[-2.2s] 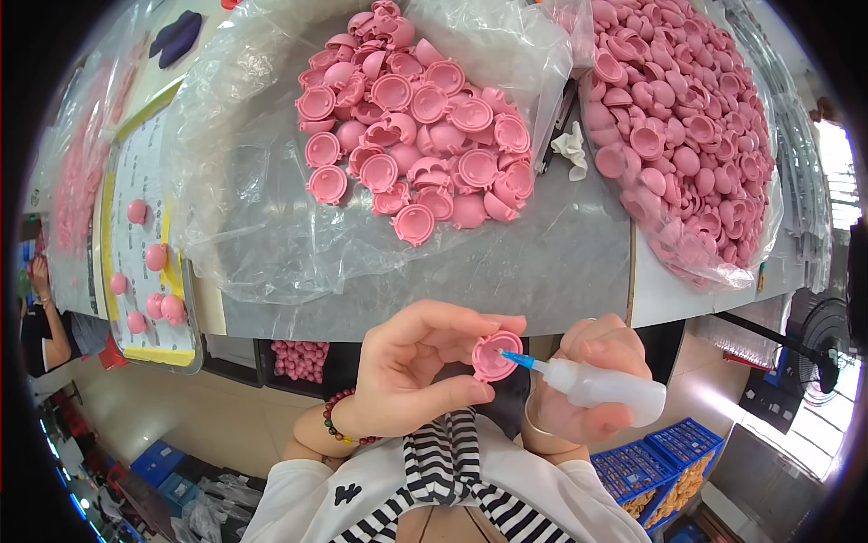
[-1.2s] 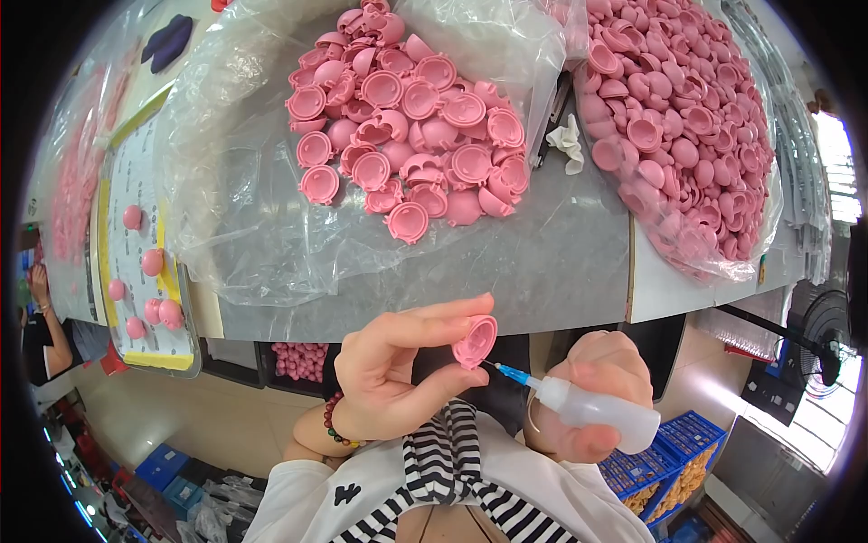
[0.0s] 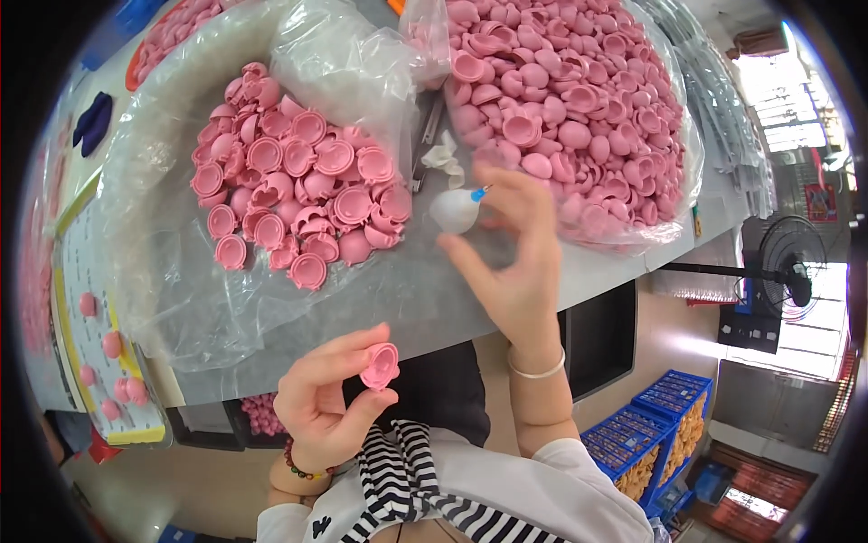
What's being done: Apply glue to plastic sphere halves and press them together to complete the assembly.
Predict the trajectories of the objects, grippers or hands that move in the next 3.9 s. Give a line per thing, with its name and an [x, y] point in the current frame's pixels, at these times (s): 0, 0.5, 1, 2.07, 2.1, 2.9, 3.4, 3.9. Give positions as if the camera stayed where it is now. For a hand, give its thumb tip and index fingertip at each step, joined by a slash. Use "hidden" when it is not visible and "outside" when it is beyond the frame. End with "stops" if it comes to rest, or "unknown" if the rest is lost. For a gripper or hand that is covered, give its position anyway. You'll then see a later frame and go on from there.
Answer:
pink rimmed half shell: [380, 365] [400, 372] [394, 378] [399, 357] [402, 356] [420, 364] [415, 374] [380, 392]
pink domed half shell: hidden hidden [587, 204] [470, 331] [466, 343] [433, 355] [424, 373] [386, 395]
left hand: [392, 399]/[360, 358] [368, 403]/[391, 331] [359, 405]/[386, 337] [385, 395]/[381, 328] [391, 393]/[382, 329] [419, 385]/[407, 335] [425, 407]/[407, 342] [350, 417]/[395, 352]
right hand: [469, 229]/[496, 190] [603, 208]/[615, 191] [588, 204]/[595, 186] [462, 339]/[467, 302] [454, 351]/[461, 312] [428, 372]/[436, 335] [423, 383]/[431, 374] [446, 372]/[464, 360]

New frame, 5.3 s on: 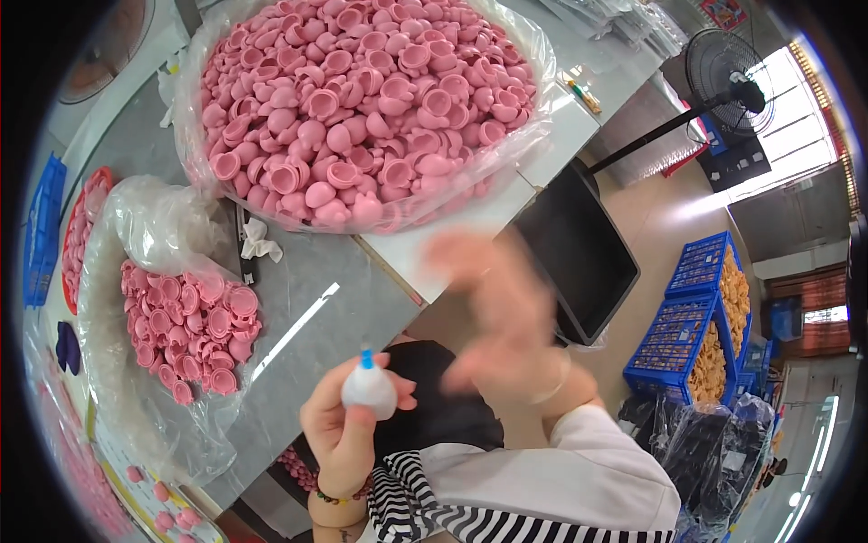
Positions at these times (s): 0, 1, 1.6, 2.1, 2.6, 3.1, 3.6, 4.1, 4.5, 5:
glue bottle with blue nozzle: [369, 388] [446, 316] [451, 315] [453, 314] [454, 315] [457, 316] [455, 317] [456, 312] [502, 295] [462, 310]
green and yellow lighter: [585, 95] [485, 299] [485, 296] [486, 295] [487, 293] [598, 231] [583, 107] hidden hidden hidden
left hand: [373, 407]/[379, 355] [450, 320]/[449, 308] [453, 321]/[449, 309] [453, 321]/[449, 305] [451, 321]/[449, 302] [454, 322]/[454, 309] [459, 321]/[459, 323] [458, 318]/[454, 303] [456, 374]/[451, 341] [204, 400]/[190, 397]
right hand: [450, 310]/[458, 258] [488, 283]/[478, 302] [487, 285]/[479, 301] [488, 282]/[482, 301] [488, 284]/[478, 295] [615, 216]/[594, 211] [580, 96]/[577, 89] [530, 281]/[517, 287] [521, 280]/[498, 275] [483, 319]/[457, 264]

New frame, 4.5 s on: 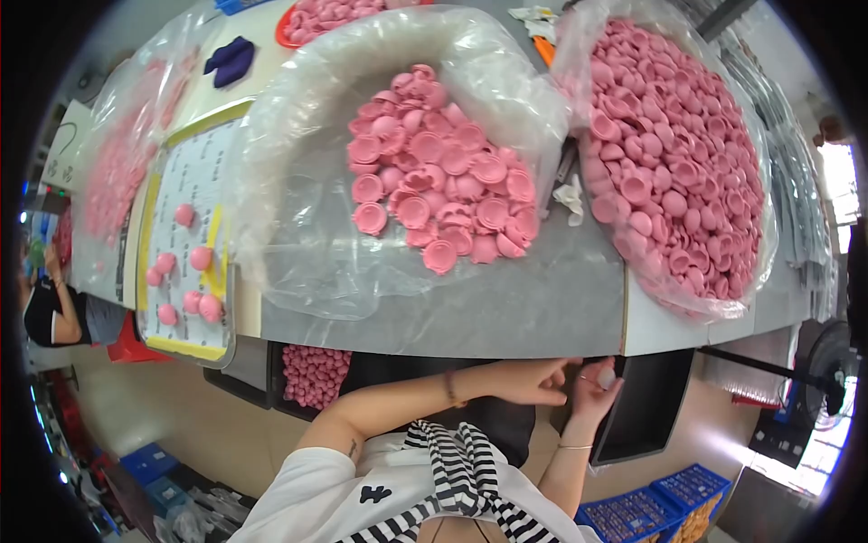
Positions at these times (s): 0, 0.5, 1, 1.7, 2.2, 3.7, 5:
glue bottle with blue nozzle: [605, 377] [653, 375] [565, 364] [604, 398] [578, 402] [593, 246] [593, 246]
pink rimmed half shell: [369, 217] [373, 228] [503, 363] [495, 355] [495, 358] [479, 391] [490, 357]
left hand: [560, 405]/[571, 380] [386, 244]/[377, 228] [490, 394]/[497, 363] [480, 388]/[488, 326] [480, 389]/[486, 332] [454, 406]/[490, 366] [480, 392]/[491, 335]
right hand: [625, 379]/[614, 362] [667, 391]/[664, 345] [578, 391]/[561, 333] [609, 473]/[593, 375] [582, 473]/[562, 377] [614, 267]/[641, 240] [562, 337]/[571, 302]

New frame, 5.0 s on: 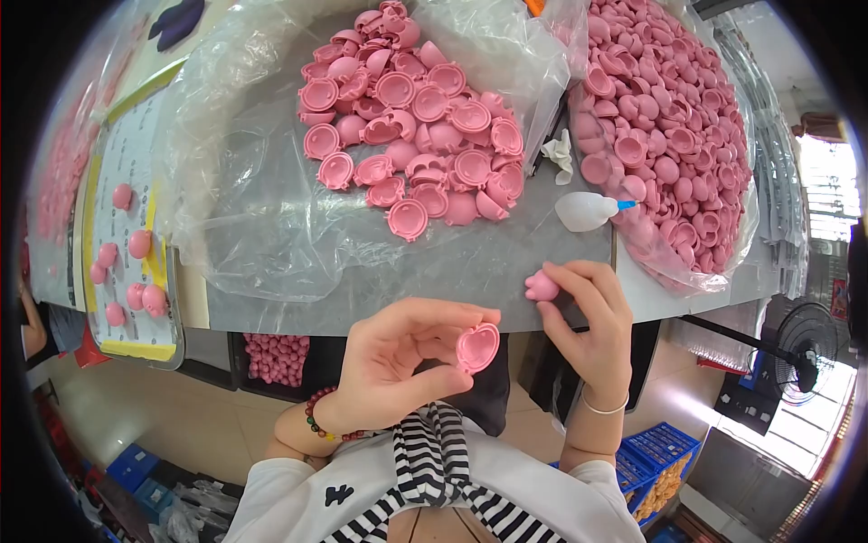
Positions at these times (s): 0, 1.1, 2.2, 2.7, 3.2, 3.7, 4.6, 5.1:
glue bottle with blue nozzle: [587, 210] [587, 210] [600, 267] [598, 307] [574, 328] [550, 357] [591, 410] [601, 399]
pink rimmed half shell: [477, 348] [486, 336] [400, 408] [115, 244] stops
pink domed half shell: [542, 285] [495, 333] [404, 412] [115, 244] stops
pink rimmed half shell: [335, 170] [335, 170] [335, 170] [335, 170] [334, 179] [476, 360] [475, 348] [478, 353]
left hand: [464, 384]/[475, 318] [497, 370]/[500, 304] [413, 425]/[401, 375] [271, 223]/[264, 192] [335, 203]/[323, 192] [479, 374]/[484, 318] [457, 380]/[463, 315] [459, 388]/[468, 321]
right hand: [547, 309]/[558, 271] [493, 354]/[512, 346] [593, 275]/[608, 245] [592, 317]/[601, 270] [570, 350]/[561, 294] [546, 381]/[539, 320] [574, 481]/[559, 370] [596, 474]/[572, 351]

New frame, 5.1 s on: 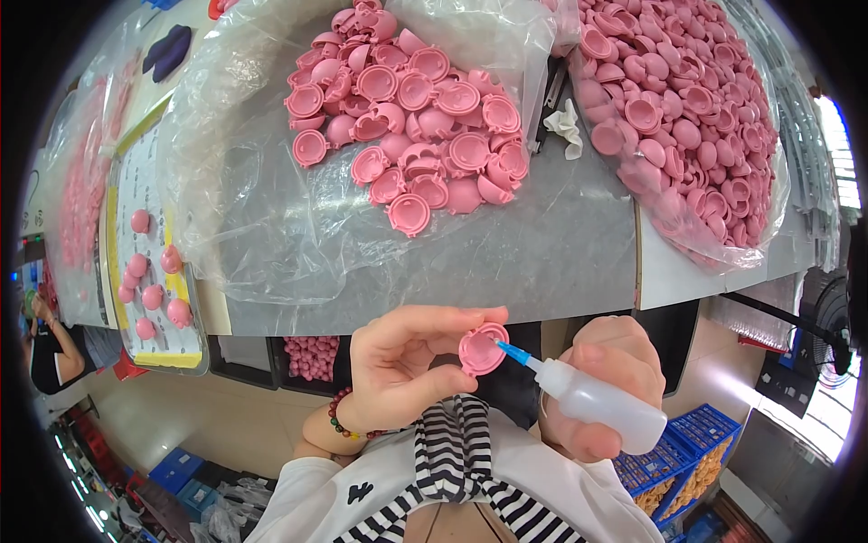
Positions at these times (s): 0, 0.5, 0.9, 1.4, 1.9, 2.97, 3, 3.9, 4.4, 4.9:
glue bottle with blue nozzle: [601, 405] [586, 396] [612, 200] [602, 198] [602, 198] [602, 198] [602, 198] [602, 198] [608, 197] [648, 249]
pink rimmed half shell: [483, 348] [464, 329] [460, 347] [462, 335] [469, 356] [490, 348] [490, 348] [482, 349] [428, 335] [211, 303]
pink domed half shell: hidden hidden hidden hidden [726, 221] [511, 344] [512, 344] [495, 347] [431, 331] [211, 303]
left hand: [469, 383]/[472, 314] [469, 364]/[448, 314] [413, 359]/[464, 289] [406, 348]/[472, 295] [443, 397]/[463, 316] [484, 375]/[484, 317] [485, 374]/[484, 318] [485, 378]/[484, 313] [352, 348]/[455, 307] [220, 317]/[197, 292]
right hand: [602, 483]/[582, 344] [571, 463]/[568, 354] [614, 218]/[652, 182] [733, 180]/[741, 164] [712, 228]/[719, 216] [500, 367]/[517, 320] [500, 366]/[514, 320] [496, 358]/[503, 352] [600, 219]/[639, 177] [649, 249]/[650, 223]

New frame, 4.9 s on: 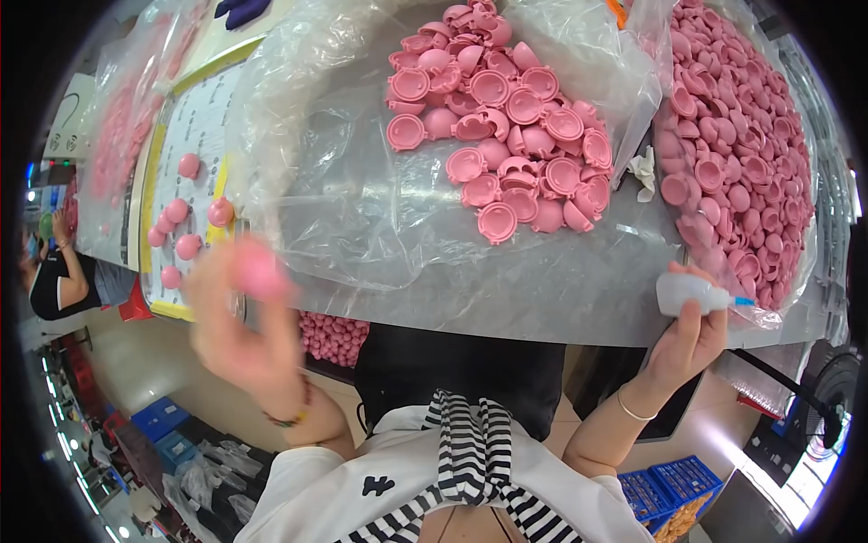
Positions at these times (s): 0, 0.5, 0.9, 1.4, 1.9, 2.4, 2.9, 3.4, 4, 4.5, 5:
glue bottle with blue nozzle: [692, 295] [670, 345] [628, 378] [681, 391] [623, 439] [636, 432] [644, 427] [648, 237] stops
pink rimmed half shell: [259, 270] [213, 243] stops
pink domed half shell: [259, 270] [213, 243] stops
pink rimmed half shell: [496, 221] [494, 223] [554, 356] [539, 351] [535, 354] [531, 347] [527, 341] [516, 381] [499, 386] [531, 363] [528, 347]
pink domed half shell: hidden hidden hidden hidden hidden hidden hidden hidden [746, 266] [597, 290] [594, 285]
left hand: [273, 288]/[251, 256] [478, 250]/[479, 226] [523, 363]/[546, 349] [515, 375]/[512, 305] [506, 386]/[523, 319] unknown
right hand: [690, 295]/[694, 271] [666, 359]/[672, 304] [627, 411]/[601, 347] [657, 461]/[680, 362] [593, 517]/[606, 397] [611, 508]/[621, 382] [615, 496]/[641, 379] [694, 270]/[725, 247] [745, 261]/[753, 250] [593, 317]/[596, 301] [603, 310]/[614, 278]

